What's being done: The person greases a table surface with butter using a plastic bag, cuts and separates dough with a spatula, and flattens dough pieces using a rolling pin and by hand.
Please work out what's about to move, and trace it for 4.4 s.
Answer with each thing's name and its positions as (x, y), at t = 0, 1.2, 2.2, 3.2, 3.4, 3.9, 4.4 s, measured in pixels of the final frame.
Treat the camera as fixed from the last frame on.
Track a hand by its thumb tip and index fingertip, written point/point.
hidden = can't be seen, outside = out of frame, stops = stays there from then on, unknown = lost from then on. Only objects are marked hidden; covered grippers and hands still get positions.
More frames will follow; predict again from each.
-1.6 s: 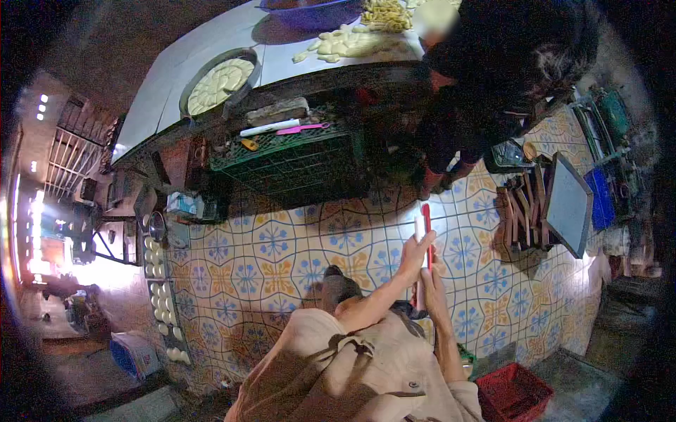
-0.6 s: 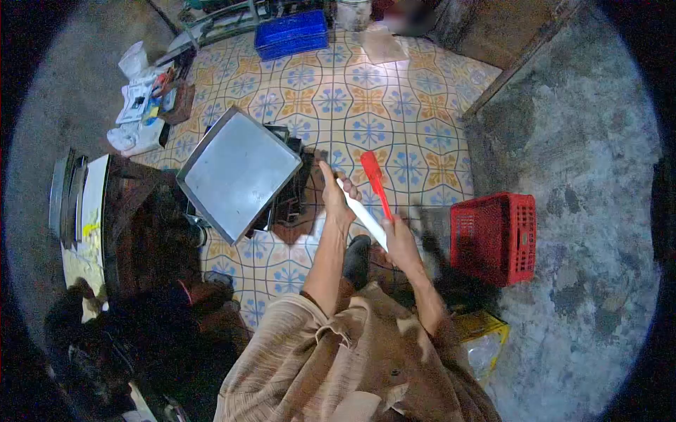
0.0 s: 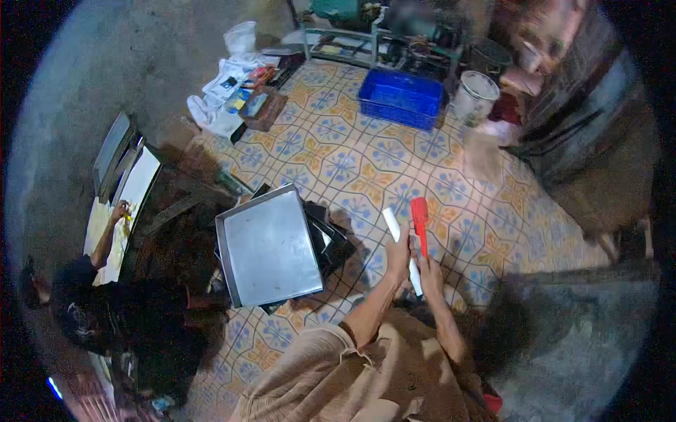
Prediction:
white rolling pin: (404, 251) (272, 69) (207, 120) (207, 127) (209, 129) (213, 123) (219, 111)
red spatula: (421, 229) (273, 65) (209, 120) (210, 128) (213, 130) (216, 123) (223, 109)
clear plastic bag: hidden (258, 106) (258, 106) (256, 97) (247, 92) (251, 87) (221, 102)
left hand: (408, 222)/(411, 235) (269, 63)/(271, 66) (210, 117)/(210, 121) (211, 125)/(211, 129) (213, 127)/(214, 131) (217, 119)/(219, 123) (223, 104)/(225, 112)
right hand: (424, 254)/(419, 258) (284, 65)/(280, 64) (258, 104)/(263, 102) (265, 90)/(267, 88) (255, 82)/(258, 84) (261, 73)/(263, 76) (229, 105)/(230, 109)

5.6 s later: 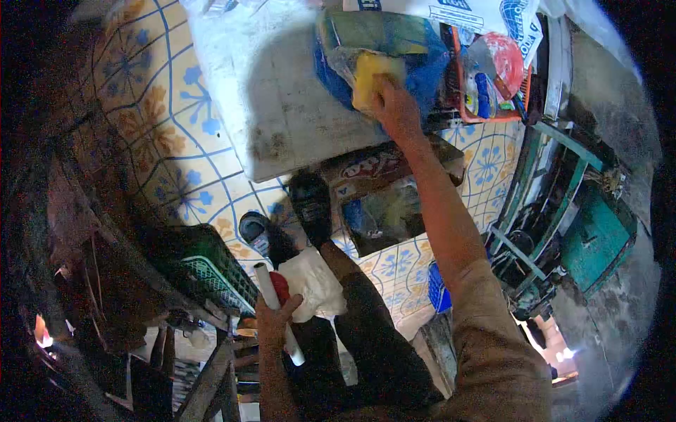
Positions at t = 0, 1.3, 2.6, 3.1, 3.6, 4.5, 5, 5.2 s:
right hand: (373, 94)/(377, 78) (364, 93)/(355, 79) (475, 219)/(484, 223) unknown

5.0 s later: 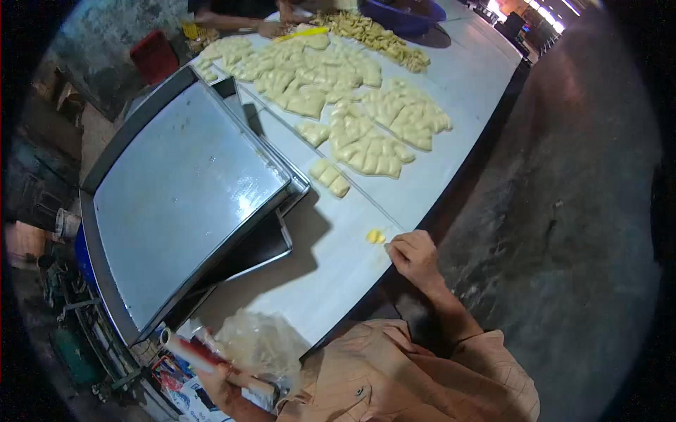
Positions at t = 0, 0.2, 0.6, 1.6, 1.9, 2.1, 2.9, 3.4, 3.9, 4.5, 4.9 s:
white rolling pin: (217, 366) (271, 345) (450, 138) (431, 61) (434, 79) (422, 103) (433, 117) (444, 120) (431, 134) (420, 135) (426, 128)
red spatula: (203, 351) (254, 335) (454, 131) (425, 50) (425, 70) (409, 91) (417, 107) (426, 110) (411, 123) (406, 124) (405, 126)
clear plastic bag: (259, 347) (321, 312) (481, 165) (471, 77) (498, 59) (477, 64) (456, 67) (467, 83) (469, 108) (434, 65) (456, 90)
left hand: (226, 362)/(199, 329) (294, 341)/(230, 307) (481, 153)/(440, 122) (440, 52)/(416, 50) (431, 66)/(419, 73) (415, 86)/(404, 95) (423, 99)/(401, 108) (433, 103)/(409, 112) (420, 115)/(394, 127) (412, 114)/(386, 122) (418, 122)/(397, 132)
right hand: (391, 248)/(395, 246) (414, 197)/(415, 193) (476, 175)/(458, 118) (483, 69)/(478, 69) (500, 57)/(500, 55) (476, 76)/(471, 63) (461, 78)/(454, 65) (468, 95)/(459, 85) (472, 123)/(462, 116) (427, 77)/(419, 65) (454, 102)/(446, 89)

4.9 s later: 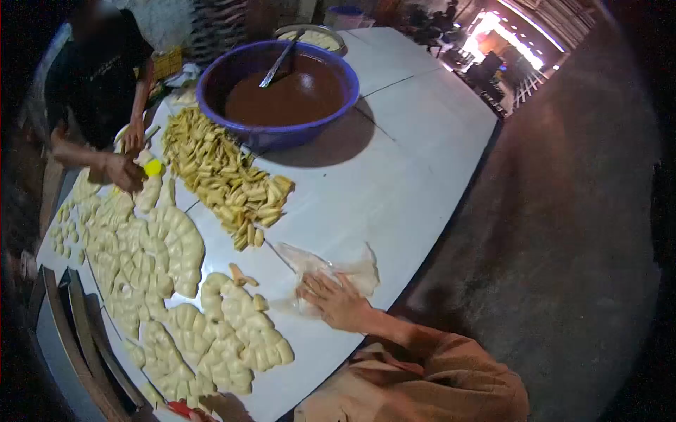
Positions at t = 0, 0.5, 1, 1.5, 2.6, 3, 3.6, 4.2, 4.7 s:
white rolling pin: (210, 410) (215, 407) (220, 404) (273, 368) (298, 346) (307, 337) (321, 401) outside outside
red spatula: (182, 409) (185, 406) (226, 395) (261, 352) (292, 282) (291, 319) (299, 389) (296, 421) outside
clear plastic bag: (327, 276) (371, 236) (379, 172) (410, 177) (414, 126) (489, 181) (332, 295) (317, 262) (332, 358)
left hand: (192, 412)/(184, 402) (198, 411)/(183, 399) (231, 393)/(211, 385) (266, 345)/(240, 339) (314, 282)/(283, 284) (292, 306)/(275, 311) (304, 386)/(284, 388) (301, 419)/(296, 421) outside
right hand: (318, 301)/(306, 280) (354, 259)/(359, 229) (370, 155)/(373, 138) (409, 167)/(408, 151) (414, 121)/(415, 112) (473, 175)/(478, 168) (350, 323)/(319, 312) (317, 299)/(292, 279) (351, 368)/(328, 378)

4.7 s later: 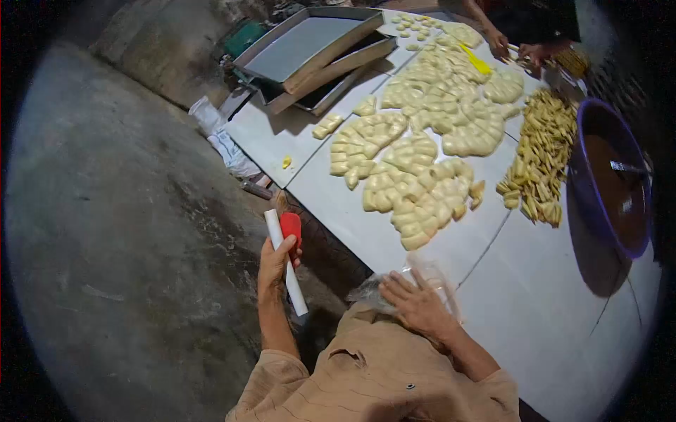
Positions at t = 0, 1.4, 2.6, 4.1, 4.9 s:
white rolling pin: (285, 263) (270, 135) hidden hidden hidden
red spatula: (292, 234) (268, 134) hidden hidden hidden
clear plastic bag: (407, 289) (376, 122) (502, 201) stops
left hand: (294, 234)/(289, 231) (259, 118)/(252, 118) (341, 146)/(346, 136) (445, 165)/(443, 157) (463, 164)/(472, 148)
right hand: (396, 308)/(387, 284) (401, 144)/(420, 141) (477, 207)/(494, 201) (458, 170)/(472, 168) (456, 166)/(460, 161)

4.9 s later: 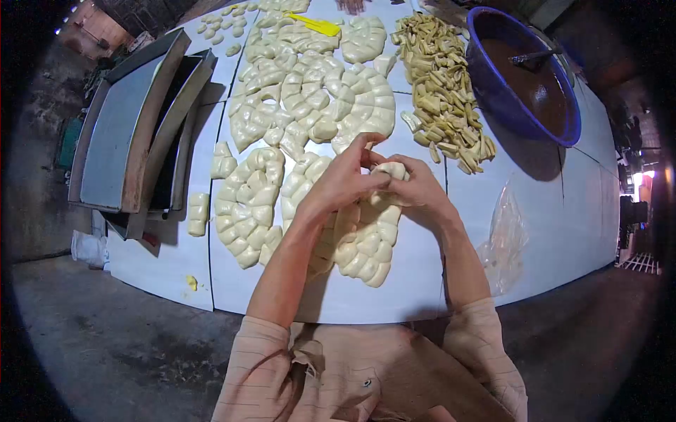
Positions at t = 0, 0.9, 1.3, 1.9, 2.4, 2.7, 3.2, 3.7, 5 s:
narrow strip of dough pieces: (389, 177) (435, 170) (440, 167) stops
wide clump of dough pieces: (378, 222) (378, 222) (378, 222) (383, 220) (406, 220) (412, 222) (463, 212) (511, 216) (476, 193)
left hand: (388, 178)/(382, 145) (409, 147)/(403, 134) (364, 204)/(363, 179) (374, 213)/(376, 197) (382, 231)/(377, 218) (385, 230)/(379, 214) (379, 222)/(377, 211) (468, 249)/(464, 225) (494, 211)/(464, 218)
right hand: (381, 185)/(377, 171) (436, 162)/(433, 153) (393, 209)/(405, 189) (381, 220)/(386, 205) (412, 205)/(413, 189) (413, 214)/(411, 206) (485, 193)/(490, 181) (538, 192)/(539, 180) (501, 180)/(510, 171)

